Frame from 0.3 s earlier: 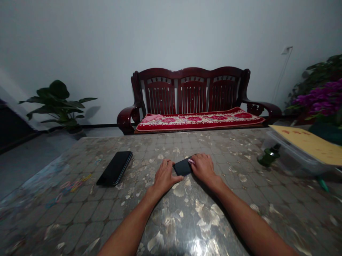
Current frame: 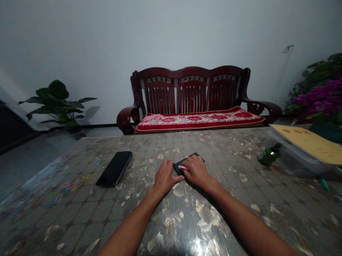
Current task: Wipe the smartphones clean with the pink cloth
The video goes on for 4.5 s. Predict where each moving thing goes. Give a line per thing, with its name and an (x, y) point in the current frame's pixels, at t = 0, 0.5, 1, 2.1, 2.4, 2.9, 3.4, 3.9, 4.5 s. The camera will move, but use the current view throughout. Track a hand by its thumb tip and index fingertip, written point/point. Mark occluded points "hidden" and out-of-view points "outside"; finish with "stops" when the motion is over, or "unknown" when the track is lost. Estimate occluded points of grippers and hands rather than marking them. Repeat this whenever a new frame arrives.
pink cloth: (183, 167) (183, 168) (186, 164) (186, 159) (185, 160) (186, 157) (185, 154) (185, 152) (189, 153)
left hand: (181, 176)/(175, 166) (183, 175)/(175, 168) (184, 177)/(178, 167) (185, 180)/(186, 178) stops
right hand: (183, 167)/(183, 168) (182, 167)/(184, 168) (186, 163)/(187, 165) (184, 159)/(184, 160) (183, 161)/(183, 161) (184, 157)/(185, 158) (184, 155)/(184, 156) (184, 153)/(185, 154) (187, 154)/(188, 154)

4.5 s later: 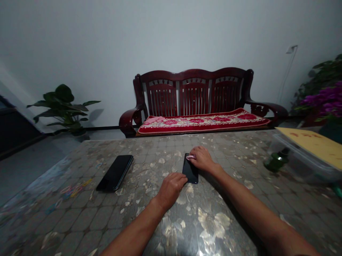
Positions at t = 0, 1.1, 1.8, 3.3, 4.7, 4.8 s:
dark blue smartphone: (191, 168) (190, 167) (190, 167) (192, 169) (187, 160) (187, 161)
pink cloth: (191, 157) (189, 169) (206, 168) (220, 173) stops
left hand: (184, 182)/(188, 182) (185, 181)/(187, 182) (186, 184)/(186, 181) (194, 185)/(186, 169) (173, 155)/(180, 156) (173, 155)/(181, 156)
right hand: (189, 158)/(190, 158) (187, 168)/(189, 168) (205, 169)/(207, 170) unknown

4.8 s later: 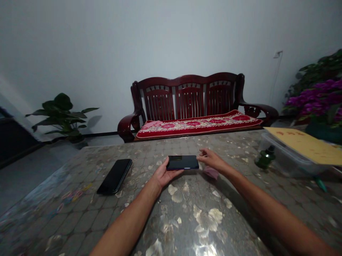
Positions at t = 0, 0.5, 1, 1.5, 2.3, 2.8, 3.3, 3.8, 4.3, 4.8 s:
dark blue smartphone: (183, 162) (185, 168) (191, 165) (223, 152) (233, 157) stops
left hand: (169, 157)/(177, 158) (175, 159)/(183, 163) (180, 154)/(189, 159) (172, 162)/(172, 160) (164, 176)/(166, 173) stops
right hand: (194, 159)/(195, 152) (194, 182)/(188, 156) (199, 176)/(197, 153) (223, 163)/(232, 147) (234, 163)/(241, 152) (232, 162)/(242, 153) (232, 162)/(242, 154) stops

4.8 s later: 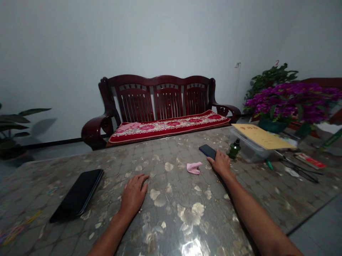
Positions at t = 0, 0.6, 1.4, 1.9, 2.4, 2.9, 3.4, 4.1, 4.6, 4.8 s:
pink cloth: (193, 168) (193, 168) (193, 168) (191, 166) (182, 169) (175, 163) (175, 163) (175, 163) (177, 162) (178, 160)
black smartphone with glossy blue back: (77, 193) (77, 193) (77, 193) (77, 193) (85, 188) (85, 189) (84, 188) (68, 184) (122, 177) (136, 174)
left hand: (144, 183)/(148, 178) (145, 183)/(148, 178) (144, 183)/(148, 178) (141, 184)/(146, 174) (101, 190)/(82, 176) (93, 199)/(80, 182) (87, 201)/(81, 184) (79, 188)/(77, 180) (117, 172)/(128, 176) (135, 170)/(140, 172)
right hand: (209, 157)/(218, 151) (209, 157)/(217, 151) (211, 156)/(218, 151) (191, 169)/(191, 162) (179, 170)/(180, 173) (172, 165)/(171, 166) (173, 166)/(172, 166) (173, 165)/(172, 166) (174, 164)/(173, 165) (175, 162)/(173, 162)

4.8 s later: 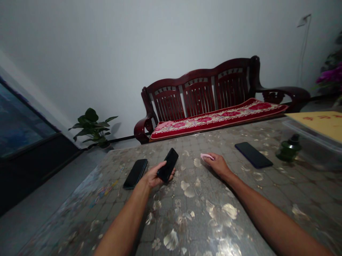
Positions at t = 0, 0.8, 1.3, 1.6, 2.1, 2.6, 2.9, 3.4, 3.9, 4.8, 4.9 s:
black smartphone with glossy blue back: (168, 165) (192, 163) (192, 164) (192, 164) (193, 165) (192, 165) (191, 166) (178, 164) (186, 170) (193, 171) (193, 171)
left hand: (167, 161)/(172, 164) (194, 172)/(187, 158) (198, 170)/(188, 161) (198, 169)/(188, 161) (200, 176)/(189, 163) (203, 172)/(191, 159) (198, 174)/(193, 159) (181, 165)/(181, 161) (186, 169)/(189, 163) (194, 170)/(195, 161) (198, 174)/(195, 162)
right hand: (203, 158)/(202, 158) (208, 152)/(207, 153) (207, 154)/(205, 154) (206, 154)/(205, 154) (207, 155)/(205, 155) (201, 155)/(201, 156) (204, 154)/(203, 155) (203, 154)/(202, 156) stops

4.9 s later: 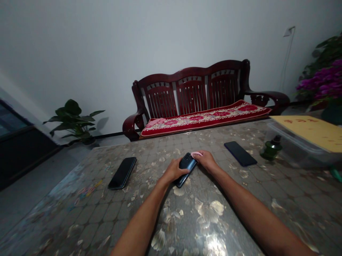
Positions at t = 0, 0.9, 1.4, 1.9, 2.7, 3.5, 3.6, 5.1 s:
left hand: (188, 172)/(186, 160) (189, 171)/(183, 161) (188, 171)/(182, 161) (187, 172)/(181, 160) (185, 168)/(179, 156) (186, 169)/(181, 158) stops

